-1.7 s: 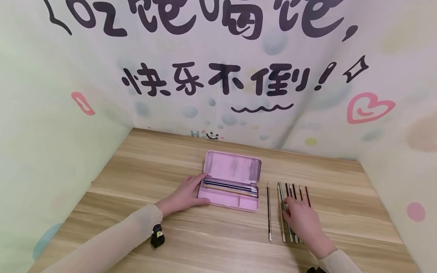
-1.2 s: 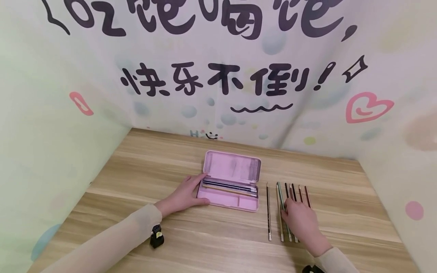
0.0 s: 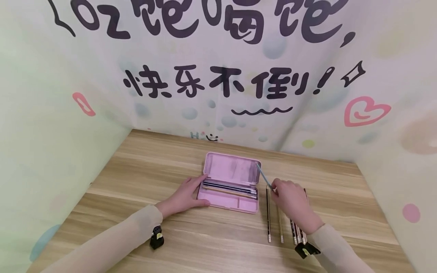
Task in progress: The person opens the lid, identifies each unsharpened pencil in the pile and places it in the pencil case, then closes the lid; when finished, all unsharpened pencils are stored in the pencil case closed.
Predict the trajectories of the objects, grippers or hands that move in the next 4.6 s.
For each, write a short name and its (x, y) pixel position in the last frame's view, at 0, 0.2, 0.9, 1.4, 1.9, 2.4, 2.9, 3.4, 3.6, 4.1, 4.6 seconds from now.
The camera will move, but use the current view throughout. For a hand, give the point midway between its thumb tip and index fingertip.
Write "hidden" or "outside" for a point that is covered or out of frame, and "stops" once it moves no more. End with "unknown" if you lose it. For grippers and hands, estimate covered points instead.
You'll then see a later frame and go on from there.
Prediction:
teal unsharpened pencil: (272, 187) (263, 184) (232, 187) stops
right hand: (272, 191) (263, 187) (238, 188) (232, 189) (231, 188) (232, 188) (234, 190) (242, 190) (250, 191) (275, 199) (286, 209)

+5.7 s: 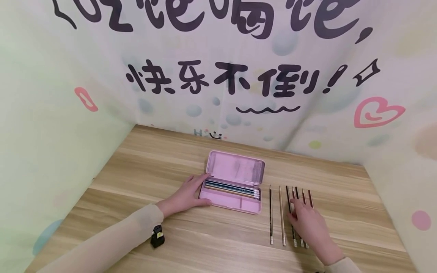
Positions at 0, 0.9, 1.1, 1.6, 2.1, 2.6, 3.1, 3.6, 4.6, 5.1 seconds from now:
black unsharpened pencil: (291, 215) (290, 216) (290, 215) (292, 209) (285, 199) (264, 187) (245, 184) (233, 186) (230, 188) (230, 188)
right hand: (288, 207) (289, 213) (289, 213) (289, 207) (283, 198) (261, 188) (246, 185) (234, 191) (230, 192) (231, 193)

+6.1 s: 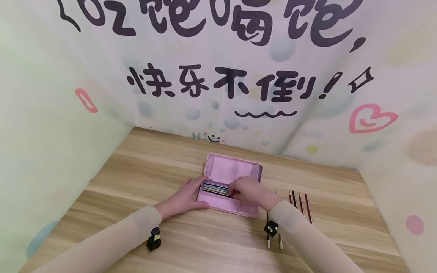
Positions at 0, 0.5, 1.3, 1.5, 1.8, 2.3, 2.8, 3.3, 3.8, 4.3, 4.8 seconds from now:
dark green unsharpened pencil: (298, 220) (298, 220) (298, 220) (298, 220) (298, 220) (298, 220) (299, 220) (300, 221) (302, 212) (292, 200) (277, 192)
right hand: (232, 196) (251, 194) (291, 203) (297, 207) (302, 212) (297, 213) (297, 215) (297, 221) (297, 212) (289, 202) (275, 193)

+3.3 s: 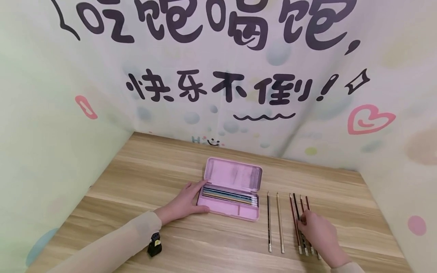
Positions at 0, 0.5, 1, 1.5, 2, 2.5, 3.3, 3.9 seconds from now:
dark green unsharpened pencil: (300, 223) (302, 214) (292, 202) (276, 194) (260, 189) (245, 190) (231, 192) (231, 192)
right hand: (298, 223) (298, 214) (289, 204) (275, 196) (260, 191) (246, 192) (234, 193) (232, 192)

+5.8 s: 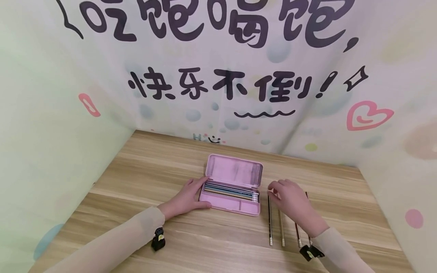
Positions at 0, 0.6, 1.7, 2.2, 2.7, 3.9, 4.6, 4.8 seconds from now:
red unsharpened pencil: (313, 220) (313, 220) (314, 221) (319, 221) (307, 208) (256, 189) (235, 189) (233, 188)
right hand: (268, 192) (299, 203) (312, 222) (317, 222) (306, 211) (257, 191) (240, 190) (239, 191)

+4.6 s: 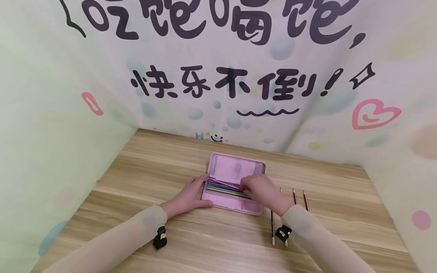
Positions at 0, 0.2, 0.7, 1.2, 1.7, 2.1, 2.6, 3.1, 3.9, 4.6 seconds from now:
right hand: (243, 190) (241, 191) (239, 190) (245, 186) (259, 163) (258, 166) (258, 179) (256, 199) (254, 208) (255, 199)

